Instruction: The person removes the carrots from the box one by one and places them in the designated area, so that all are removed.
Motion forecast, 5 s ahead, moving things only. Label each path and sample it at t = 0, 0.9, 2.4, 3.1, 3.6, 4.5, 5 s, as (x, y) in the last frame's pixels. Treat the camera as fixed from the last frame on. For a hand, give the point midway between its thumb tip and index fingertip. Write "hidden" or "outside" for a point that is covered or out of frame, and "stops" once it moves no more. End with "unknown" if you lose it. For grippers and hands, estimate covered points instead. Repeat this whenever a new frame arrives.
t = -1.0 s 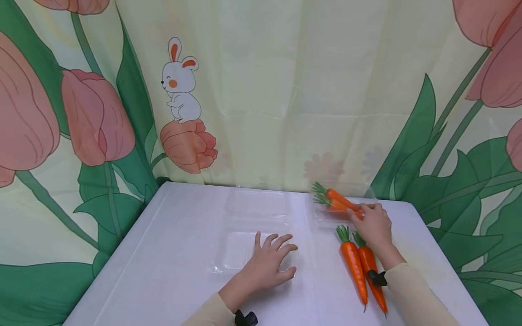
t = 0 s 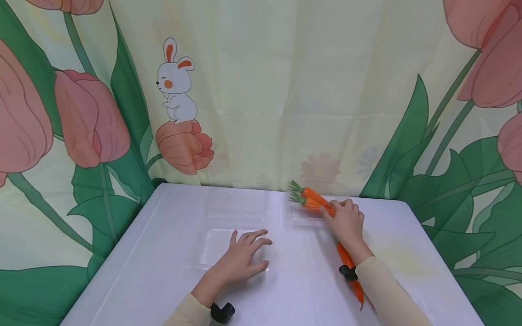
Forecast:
clear plastic clamshell box: (231, 234) (210, 233) (201, 232) stops
clear plastic clamshell box: (316, 206) (301, 206) (298, 208) (293, 209) (289, 212) (288, 219) (289, 218)
orange carrot with green top: (312, 205) (296, 206) (292, 210) (287, 210) (285, 215) (283, 222) (285, 223)
orange carrot with green top: (314, 197) (299, 198) (294, 200) (289, 200) (286, 205) (285, 211) (286, 212)
left hand: (272, 254) (246, 253) (268, 220) (262, 219) (257, 224) stops
right hand: (329, 208) (311, 211) (339, 217) (332, 220) (330, 226) (330, 234) (330, 232)

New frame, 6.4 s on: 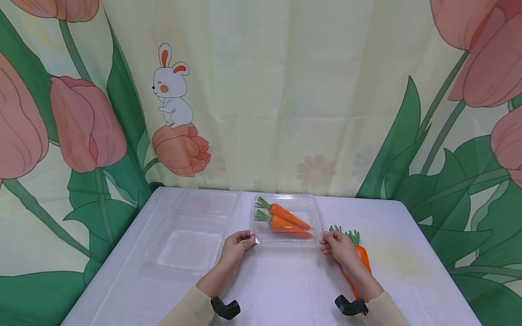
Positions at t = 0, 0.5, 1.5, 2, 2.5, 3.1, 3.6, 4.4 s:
clear plastic clamshell box: (286, 221) (287, 221) (288, 222) (291, 225) (292, 226) (289, 226) (288, 226) (288, 233)
orange carrot with green top: (282, 225) (282, 225) (283, 226) (286, 232) (287, 234) (286, 237) (287, 239) (287, 252)
orange carrot with green top: (283, 214) (283, 214) (285, 214) (287, 220) (288, 221) (287, 224) (288, 226) (288, 238)
left hand: (257, 238) (258, 235) (255, 234) (255, 236) (257, 229) (256, 219) (258, 216) (257, 226)
right hand: (327, 237) (327, 237) (331, 230) (337, 218) (337, 201) (340, 192) (338, 184) (333, 184)

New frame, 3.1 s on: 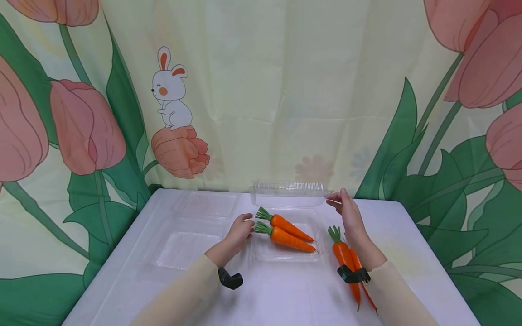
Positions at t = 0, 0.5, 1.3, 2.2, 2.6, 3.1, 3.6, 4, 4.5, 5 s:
clear plastic clamshell box: (288, 226) (287, 227) (287, 234) (287, 238) stops
orange carrot with green top: (285, 238) (285, 240) (286, 252) stops
orange carrot with green top: (285, 225) (286, 227) (285, 238) (278, 234) stops
right hand: (338, 193) (336, 185) (331, 184) (328, 196) (328, 197) (332, 195) (326, 194) (305, 211) (287, 243) (281, 254)

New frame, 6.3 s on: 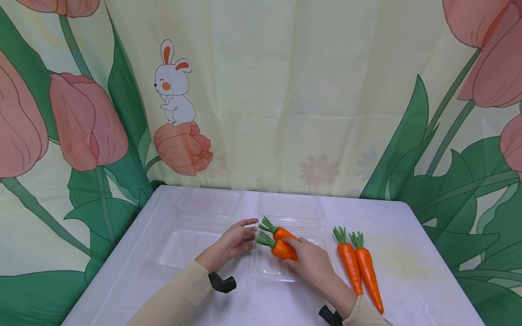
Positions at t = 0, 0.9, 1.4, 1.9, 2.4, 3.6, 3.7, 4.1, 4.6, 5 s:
orange carrot with green top: (285, 252) (292, 240) (297, 234) (306, 238) (324, 247) (372, 259) (374, 260) (383, 262) (380, 266) (380, 269)
right hand: (286, 254) (292, 234) (299, 227) (309, 230) (328, 237) (377, 247) (380, 249) (387, 254) (387, 258) (396, 255)

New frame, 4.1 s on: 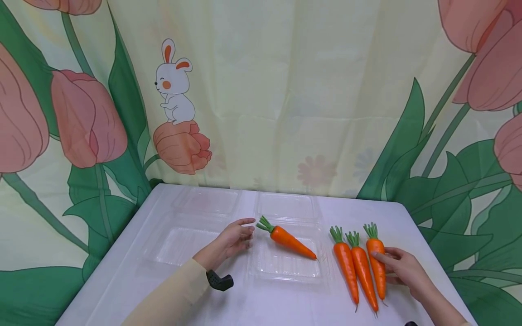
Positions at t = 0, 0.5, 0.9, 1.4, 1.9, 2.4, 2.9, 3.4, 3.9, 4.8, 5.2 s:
right hand: (383, 254) (383, 257) (391, 255) (390, 245) (377, 235) (356, 234) (332, 231) (313, 232) (296, 239) (282, 243) (285, 244)

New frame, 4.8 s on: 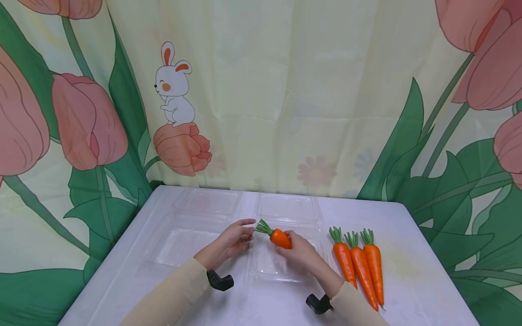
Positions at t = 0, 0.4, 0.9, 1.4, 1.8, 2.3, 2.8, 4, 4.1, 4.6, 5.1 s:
orange carrot with green top: (284, 241) (284, 241) (284, 237) (288, 230) (292, 227) (298, 230) (306, 233) (339, 243) (344, 243) (370, 251) (385, 256)
right hand: (282, 244) (286, 244) (285, 240) (290, 230) (295, 227) (301, 223) (310, 225) (343, 235) (348, 235) (374, 240) (389, 246)

